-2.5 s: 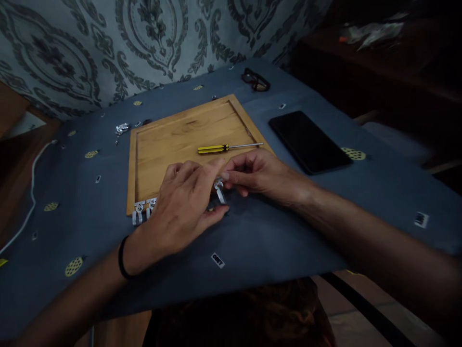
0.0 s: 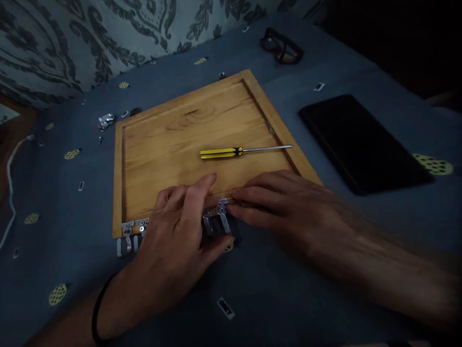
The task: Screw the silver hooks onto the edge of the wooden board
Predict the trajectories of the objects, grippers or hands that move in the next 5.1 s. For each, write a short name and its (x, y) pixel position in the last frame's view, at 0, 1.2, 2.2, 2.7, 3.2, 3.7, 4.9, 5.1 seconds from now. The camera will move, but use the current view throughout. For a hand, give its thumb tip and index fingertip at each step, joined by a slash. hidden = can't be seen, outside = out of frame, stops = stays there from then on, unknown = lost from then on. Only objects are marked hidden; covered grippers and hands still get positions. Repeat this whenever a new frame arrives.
right hand: (249, 217)/(222, 219) (242, 220)/(226, 219) (246, 216)/(223, 217) (249, 217)/(230, 221) (248, 216)/(233, 223) (248, 215)/(231, 222) (248, 217)/(229, 217) (251, 218)/(228, 217)

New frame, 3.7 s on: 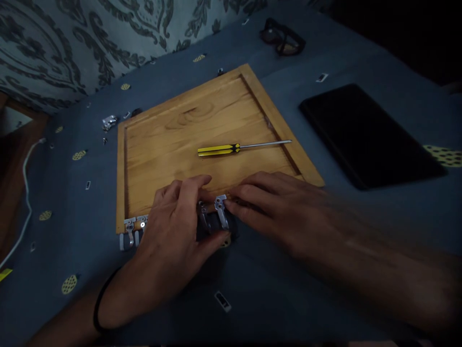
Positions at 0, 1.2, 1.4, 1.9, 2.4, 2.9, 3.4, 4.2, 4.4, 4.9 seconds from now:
left hand: (218, 223)/(212, 179) (218, 224)/(215, 181) (218, 223)/(217, 181) (218, 224)/(216, 181) (217, 224)/(214, 183) (218, 223)/(215, 183) (216, 224)/(215, 184) (222, 227)/(213, 186) (220, 225)/(211, 186) (218, 226)/(205, 189)
right hand: (244, 211)/(228, 218) (245, 213)/(227, 213) (247, 214)/(225, 214) (246, 213)/(229, 216) (246, 213)/(227, 215) (248, 212)/(228, 215) (248, 212)/(228, 212) (242, 215)/(231, 214) (243, 217)/(231, 215) (244, 220)/(229, 212)

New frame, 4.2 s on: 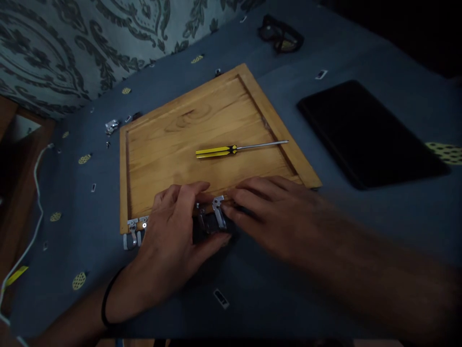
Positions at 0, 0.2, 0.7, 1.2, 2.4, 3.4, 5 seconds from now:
left hand: (220, 227)/(210, 187) (218, 225)/(208, 188) (216, 226)/(203, 190) (217, 227)/(208, 192) (217, 224)/(211, 196) (197, 210)/(199, 194) (114, 150)/(110, 146)

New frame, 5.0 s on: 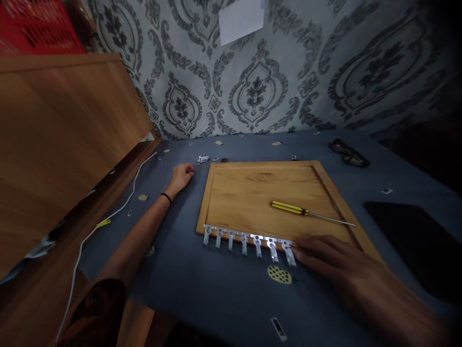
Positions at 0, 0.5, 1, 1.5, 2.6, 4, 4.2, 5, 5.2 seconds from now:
small screw: (193, 172) (191, 175) (274, 216) (290, 240) (290, 243) (287, 246) stops
left hand: (197, 171)/(194, 167) (194, 172)/(191, 169) (274, 217)/(274, 214) (292, 239)/(297, 242) (289, 240)/(296, 245) (298, 280)/(284, 240) (294, 276)/(282, 241) (295, 275)/(282, 245) (291, 269)/(285, 231)

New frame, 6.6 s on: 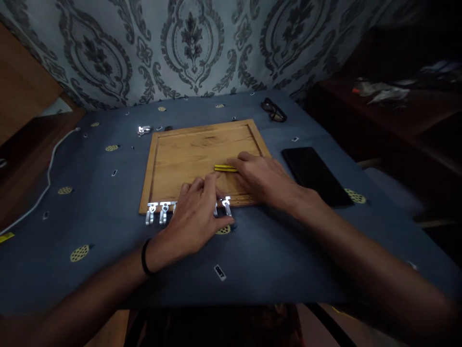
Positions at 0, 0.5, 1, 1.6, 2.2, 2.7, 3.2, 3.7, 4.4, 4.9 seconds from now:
yellow and black screwdriver: (235, 170) (257, 151) (241, 165) (236, 166) (234, 176) (235, 180) (243, 177) (245, 175) (239, 180) (234, 179)
right hand: (240, 169)/(230, 167) (251, 147)/(261, 150) (235, 163)/(243, 162) (230, 170)/(239, 167) (222, 188)/(236, 168) (224, 181)/(233, 173) (230, 176)/(245, 173) (231, 170)/(246, 171) (227, 179)/(240, 177) (224, 187)/(228, 173)

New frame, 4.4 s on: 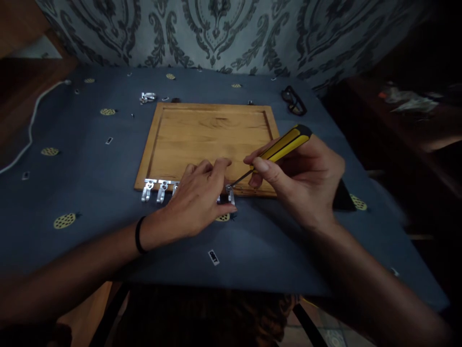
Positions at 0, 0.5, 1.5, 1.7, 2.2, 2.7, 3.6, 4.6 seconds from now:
yellow and black screwdriver: (259, 164) (254, 163) (255, 165) (256, 165) (258, 162) (280, 155) (260, 163) (267, 158)
right hand: (248, 161)/(261, 160) (243, 170)/(247, 155) (242, 175)/(248, 161) (247, 172)/(254, 161) (246, 171)/(256, 162) (277, 147)/(276, 139) (244, 171)/(264, 163) (261, 149)/(274, 155)

